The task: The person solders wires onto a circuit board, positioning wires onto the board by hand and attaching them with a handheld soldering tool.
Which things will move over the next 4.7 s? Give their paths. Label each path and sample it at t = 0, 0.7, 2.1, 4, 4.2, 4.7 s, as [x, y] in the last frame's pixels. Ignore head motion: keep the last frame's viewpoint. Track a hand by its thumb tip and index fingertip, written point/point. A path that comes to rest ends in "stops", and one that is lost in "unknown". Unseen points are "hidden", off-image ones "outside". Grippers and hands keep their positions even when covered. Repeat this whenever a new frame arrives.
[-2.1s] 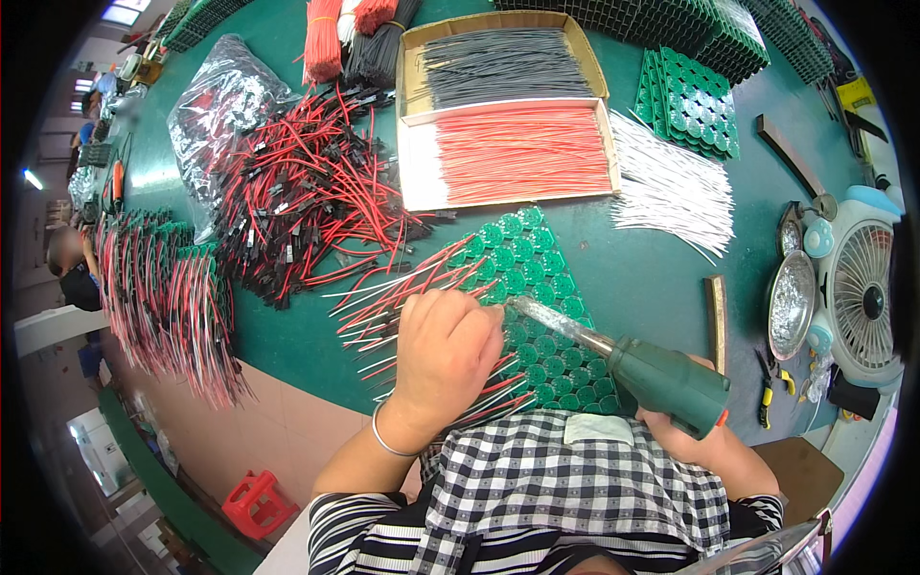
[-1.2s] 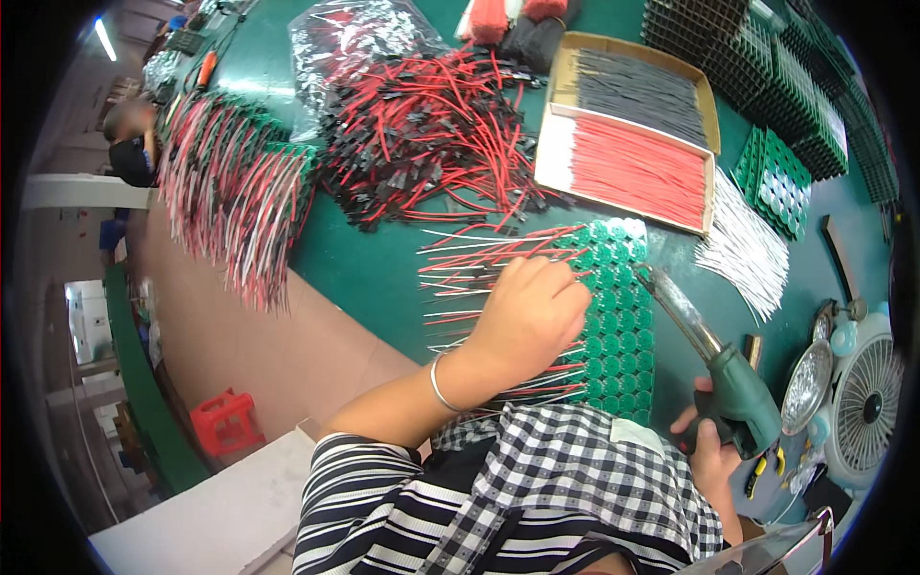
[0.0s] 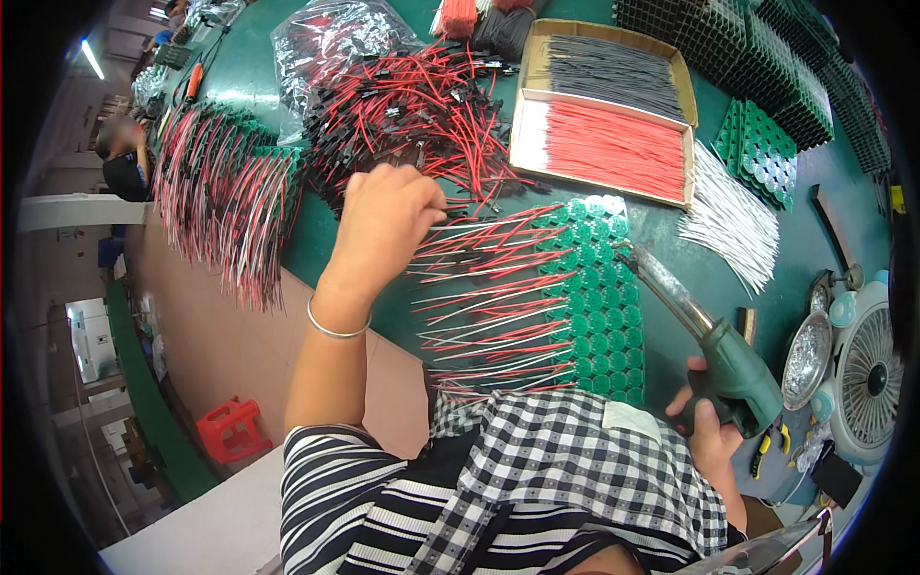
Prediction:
green soldering gun: [727, 355] [724, 353] [705, 363] [691, 383] [685, 387] [673, 389]
red and black connector wire: hidden hidden [393, 220] [563, 305] stops
left hand: [436, 213]/[434, 200] [406, 178]/[407, 137] [402, 198]/[391, 187] [538, 314]/[555, 308] [537, 312]/[553, 308] [545, 304]/[552, 305]
right hand: [698, 404]/[711, 349] [696, 400]/[711, 344] [683, 411]/[696, 358] [662, 427]/[665, 406] [663, 428]/[664, 409] [656, 432]/[657, 406]

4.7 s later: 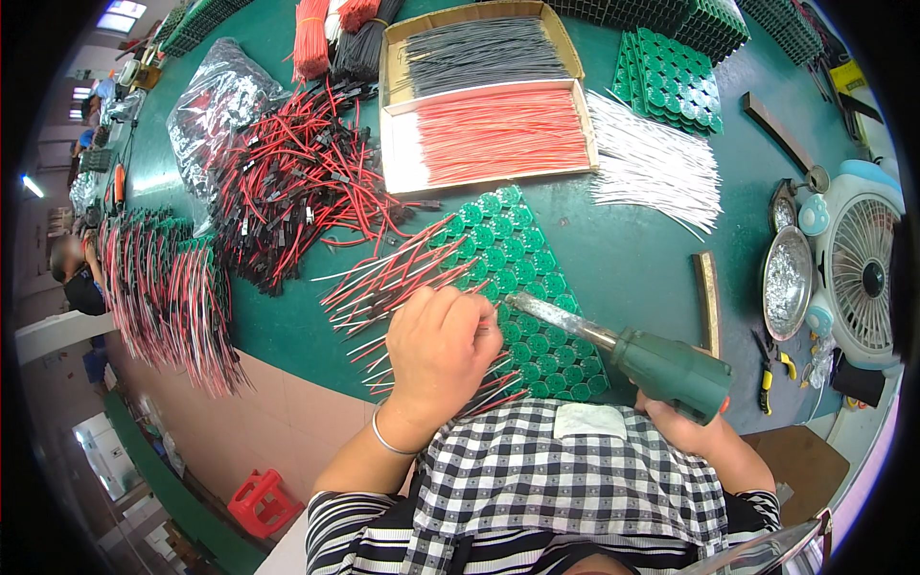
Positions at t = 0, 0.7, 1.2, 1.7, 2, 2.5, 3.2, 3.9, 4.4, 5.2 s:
green soldering gun: [644, 359] [676, 334] [685, 356] [657, 377] [651, 379] [641, 379] [647, 377] [669, 364] [707, 347] [706, 358]
left hand: [477, 315]/[480, 317] [481, 309]/[482, 309] [481, 332]/[484, 324] [493, 338]/[503, 331] [490, 338]/[503, 335] [488, 336]/[501, 333] [490, 327]/[494, 332] [485, 328]/[491, 330] [430, 277]/[427, 277] [389, 219]/[387, 207]
right hand: [638, 408]/[631, 381] [657, 396]/[663, 337] [664, 413]/[677, 349] [644, 423]/[641, 400] [637, 428]/[635, 399] [633, 426]/[631, 401] [633, 429]/[634, 398] [645, 416]/[640, 398] [678, 402]/[689, 346] [679, 418]/[690, 357]

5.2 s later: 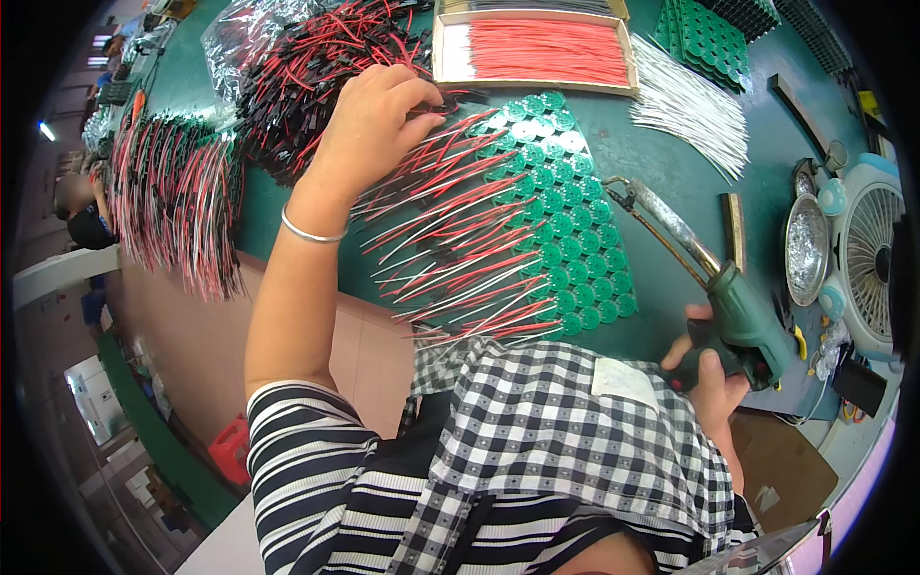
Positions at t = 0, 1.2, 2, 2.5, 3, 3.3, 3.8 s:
green soldering gun: [732, 295] [694, 321] [670, 339] [666, 339] [675, 336] [669, 338] [663, 338]
red and black connector wire: [438, 109] [526, 230] [545, 247] stops
left hand: [429, 114]/[429, 101] [509, 257]/[521, 244] [524, 262]/[537, 255] stops
right hand: [705, 353]/[714, 297] [676, 370]/[675, 335] [658, 383]/[652, 357] stops

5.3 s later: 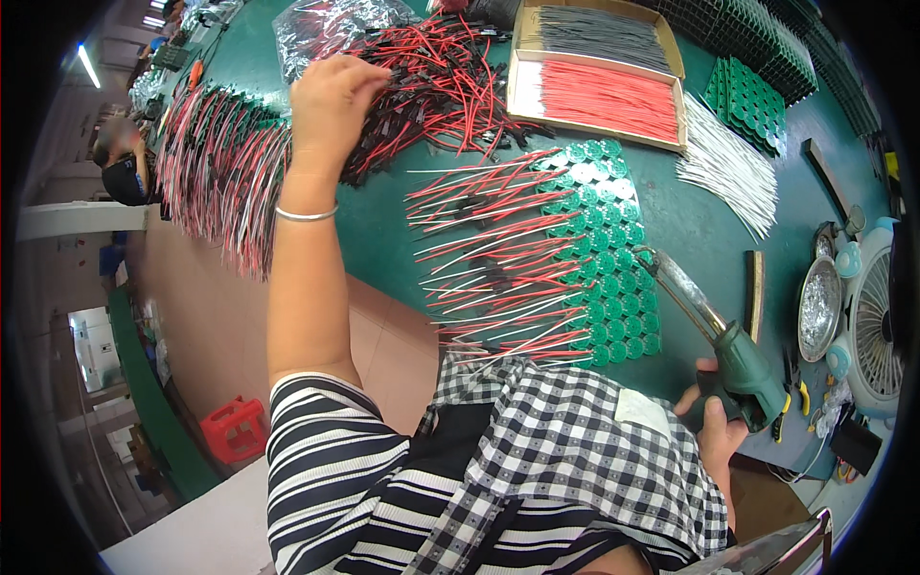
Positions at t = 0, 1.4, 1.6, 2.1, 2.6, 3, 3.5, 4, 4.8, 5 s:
green soldering gun: [737, 351] [735, 343] [729, 352] [707, 388] [700, 404] [686, 404] [680, 401] [688, 403] [679, 401] [690, 402]
red and black connector wire: [395, 78] [392, 159] [440, 196] [577, 294] [589, 308] [589, 307] [587, 308] [587, 311] [582, 317] [581, 320]
left hand: [375, 82]/[382, 68] [394, 174]/[380, 171] [442, 205]/[432, 201] [562, 309]/[564, 310] [554, 316]/[575, 311] [568, 319]/[582, 314] [562, 318]/[577, 315] [563, 316]/[577, 312] [571, 309]/[575, 308] [572, 308]/[576, 307]
right hand: [712, 398]/[723, 352] [713, 393]/[723, 346] [705, 398]/[718, 350] [680, 429]/[685, 392] [676, 441]/[677, 417] [664, 438]/[663, 418] [665, 434]/[663, 412] [663, 438]/[664, 420] [669, 428]/[666, 421] [665, 437]/[666, 418]

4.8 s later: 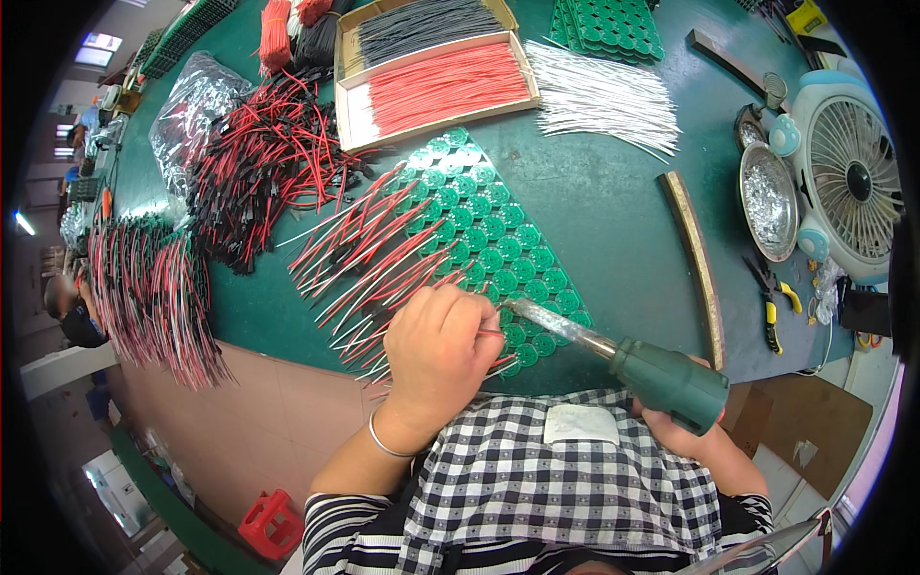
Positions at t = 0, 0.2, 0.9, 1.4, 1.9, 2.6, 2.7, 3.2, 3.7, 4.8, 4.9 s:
green soldering gun: [641, 368] [658, 361] [662, 388] [655, 391] [650, 395] [668, 385] [661, 389] [649, 387] [696, 357] [698, 330] [701, 332]
red and black connector wire: [494, 325] [494, 328] [498, 321] [511, 325] [514, 329] [512, 329] [512, 331] [511, 324] hidden hidden hidden
red and black connector wire: hidden hidden hidden hidden hidden hidden hidden hidden hidden [198, 98] [175, 90]
left hand: [483, 320]/[481, 320] [483, 319]/[481, 319] [484, 339]/[493, 320] [488, 347]/[506, 335] [489, 346]/[504, 340] [491, 341]/[501, 339] [489, 337]/[495, 338] [487, 330]/[492, 334] [502, 328]/[504, 329] [202, 102]/[210, 89] [146, 97]/[152, 87]
right hand: [641, 400]/[634, 394] [645, 406]/[637, 388] [640, 415]/[637, 399] [640, 416]/[634, 402] [639, 417]/[634, 407] [644, 425]/[641, 405] [643, 426]/[639, 408] [639, 422]/[631, 404] [666, 413]/[672, 361] [680, 385]/[687, 330] [682, 383]/[689, 329]

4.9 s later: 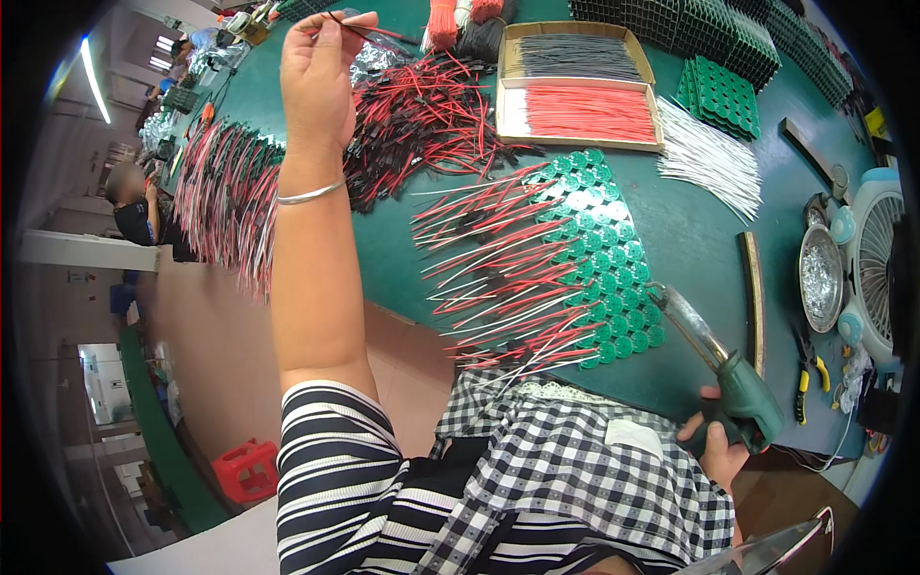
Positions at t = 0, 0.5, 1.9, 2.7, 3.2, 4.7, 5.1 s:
green soldering gun: [739, 381] [735, 386] [699, 435] [689, 431] [699, 429] [758, 379] [803, 356]
red and black connector wire: [352, 26] [533, 170] [576, 372] [580, 372] [581, 371] hidden hidden
left hand: [323, 20]/[331, 14] [522, 174]/[525, 167] [557, 363]/[582, 349] [567, 364]/[587, 350] [571, 360]/[586, 353] [416, 132]/[410, 103] [585, 89]/[586, 84]
right hand: [713, 423]/[728, 379] [712, 427]/[730, 380] [683, 465]/[684, 445] [679, 458]/[678, 448] [682, 465]/[681, 442] [735, 428]/[746, 382] [778, 410]/[781, 364]

